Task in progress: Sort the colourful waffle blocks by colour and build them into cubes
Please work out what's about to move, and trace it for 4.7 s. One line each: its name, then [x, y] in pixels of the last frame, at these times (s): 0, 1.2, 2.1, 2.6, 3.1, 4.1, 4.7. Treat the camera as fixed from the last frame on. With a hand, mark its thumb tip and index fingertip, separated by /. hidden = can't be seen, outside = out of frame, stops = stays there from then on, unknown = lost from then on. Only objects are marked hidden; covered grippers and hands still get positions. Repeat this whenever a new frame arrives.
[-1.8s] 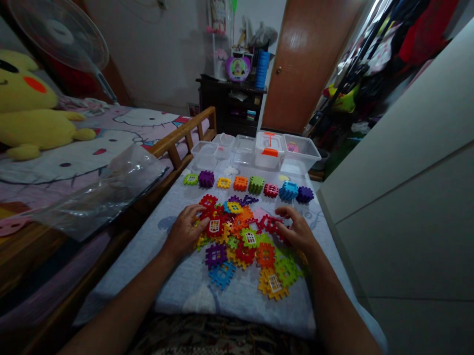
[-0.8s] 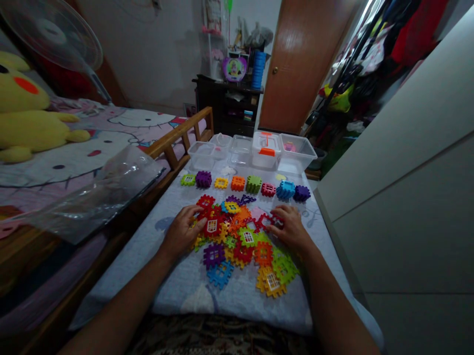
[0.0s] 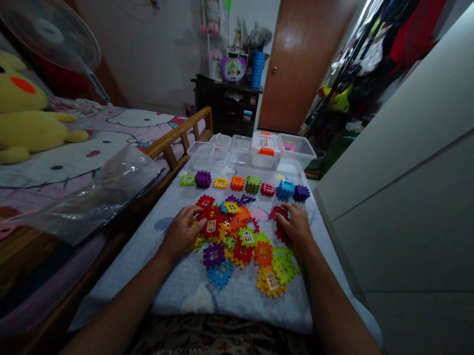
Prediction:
red waffle block with round hole: [278, 214] [280, 214] [274, 193] [269, 183] stops
solid red waffle block: [283, 235] [283, 235] [283, 235] [283, 235] [283, 235] [279, 225] [266, 216]
right hand: [277, 214]/[279, 209] [278, 218]/[281, 209] [273, 199]/[274, 189] [268, 192]/[268, 182] [267, 193]/[268, 184] [284, 219]/[282, 219] [268, 221]/[268, 220]

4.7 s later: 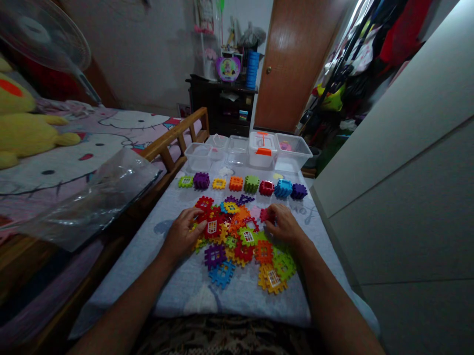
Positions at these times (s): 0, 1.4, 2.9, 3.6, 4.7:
solid red waffle block: [265, 215] [258, 214] [268, 215] [269, 215] [269, 182]
right hand: [267, 220]/[267, 218] [265, 214]/[265, 214] [267, 222]/[267, 211] [267, 222]/[267, 211] [269, 188]/[269, 179]

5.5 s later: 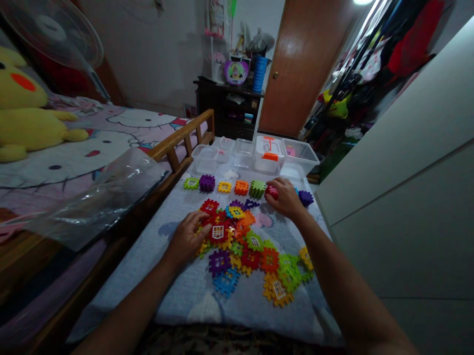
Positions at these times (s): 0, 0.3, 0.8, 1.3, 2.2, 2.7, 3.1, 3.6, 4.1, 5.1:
light blue waffle block: [234, 212] [233, 211] [240, 216] [270, 220] [278, 219] [282, 219] [281, 221] [286, 223] stops
small yellow waffle block: [236, 211] [236, 211] hidden hidden [279, 224] [279, 227] [280, 223] [290, 231] stops
purple triangular waffle piece: [252, 204] [255, 205] [263, 207] [273, 209] [279, 212] [271, 227] stops
purple square waffle block: [219, 261] [219, 261] [219, 261] [219, 264] hidden hidden hidden hidden [193, 256] [193, 256]
light blue waffle block: [226, 281] [226, 281] [226, 281] [226, 281] [223, 270] [224, 267] [224, 268] [226, 270] hidden hidden
yellow waffle block with white window: [278, 289] [278, 289] [278, 289] [278, 289] [278, 289] [278, 289] [278, 289] [278, 289] [285, 310] [272, 275]
red square waffle block: [251, 257] [251, 257] [252, 266] [263, 276] stops
left hand: [209, 224]/[210, 218] [211, 227]/[211, 219] [216, 233]/[214, 219] [221, 249]/[221, 226] [228, 274]/[234, 247] [227, 261]/[232, 240] [225, 253]/[231, 236] [230, 252]/[235, 240] [273, 322]/[282, 276] [263, 286]/[271, 278]
right hand: [267, 195]/[264, 187] [240, 218]/[232, 208] [244, 225]/[237, 217] [272, 222]/[268, 222] [282, 220]/[275, 208] [276, 223]/[270, 209] [274, 225]/[272, 212] [289, 221]/[286, 212] [284, 275]/[285, 239] [283, 237]/[279, 229]

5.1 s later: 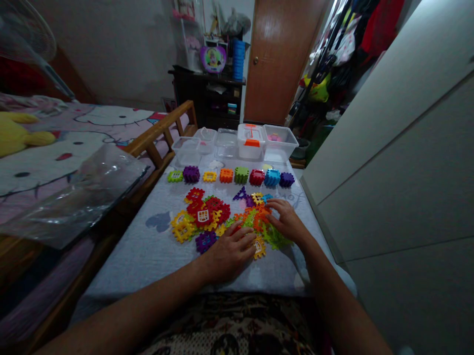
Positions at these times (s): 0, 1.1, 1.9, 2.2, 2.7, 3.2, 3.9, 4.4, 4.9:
left hand: [249, 258]/[256, 250] [247, 244]/[253, 239] [201, 205]/[202, 199] [194, 200]/[194, 198] stops
right hand: [266, 214]/[263, 209] [281, 234]/[275, 220] [279, 229]/[275, 216] [279, 215]/[275, 208] [268, 205]/[264, 199] [260, 203]/[258, 193] [260, 221]/[259, 206] [257, 212]/[254, 197] [258, 211]/[256, 204]

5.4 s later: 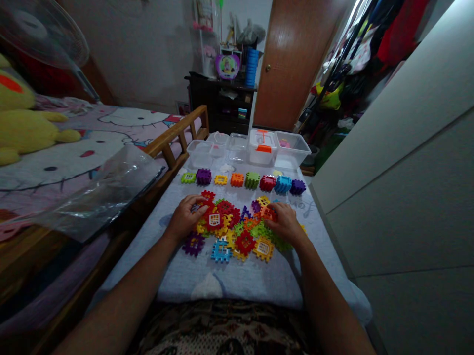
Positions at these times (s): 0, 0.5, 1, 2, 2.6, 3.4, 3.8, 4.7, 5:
orange waffle block: [270, 214] [272, 208] [266, 209] [249, 189] [237, 177] stops
lime green waffle block: hidden hidden hidden hidden hidden hidden [287, 225] [265, 212] [261, 214]
right hand: [266, 219]/[266, 209] [271, 215]/[269, 200] [263, 214]/[263, 201] [246, 195]/[244, 181] [237, 180]/[237, 171] [278, 212]/[273, 206] [292, 232]/[284, 224] [267, 220]/[264, 205] [282, 237]/[277, 224]

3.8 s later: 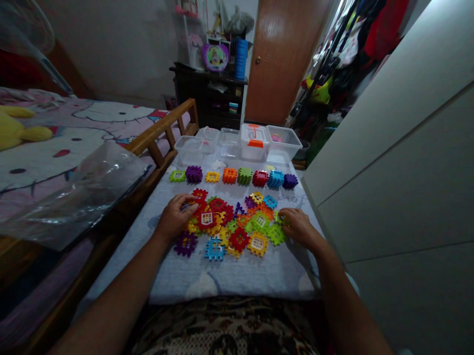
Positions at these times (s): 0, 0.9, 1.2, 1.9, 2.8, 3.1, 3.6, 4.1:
lime green waffle block: [280, 219] [258, 208] [254, 209] [254, 209] [253, 206] [254, 207] [257, 207] [254, 202]
left hand: [197, 204]/[196, 201] [197, 204]/[195, 201] [197, 204]/[196, 201] [207, 201]/[206, 196] [247, 217]/[256, 203] [248, 215]/[253, 206] [260, 216]/[261, 200] [253, 210]/[258, 193]
right hand: [285, 226]/[277, 218] [261, 216]/[257, 200] [275, 231]/[270, 219] [279, 223]/[268, 214] [276, 198]/[274, 198] stops

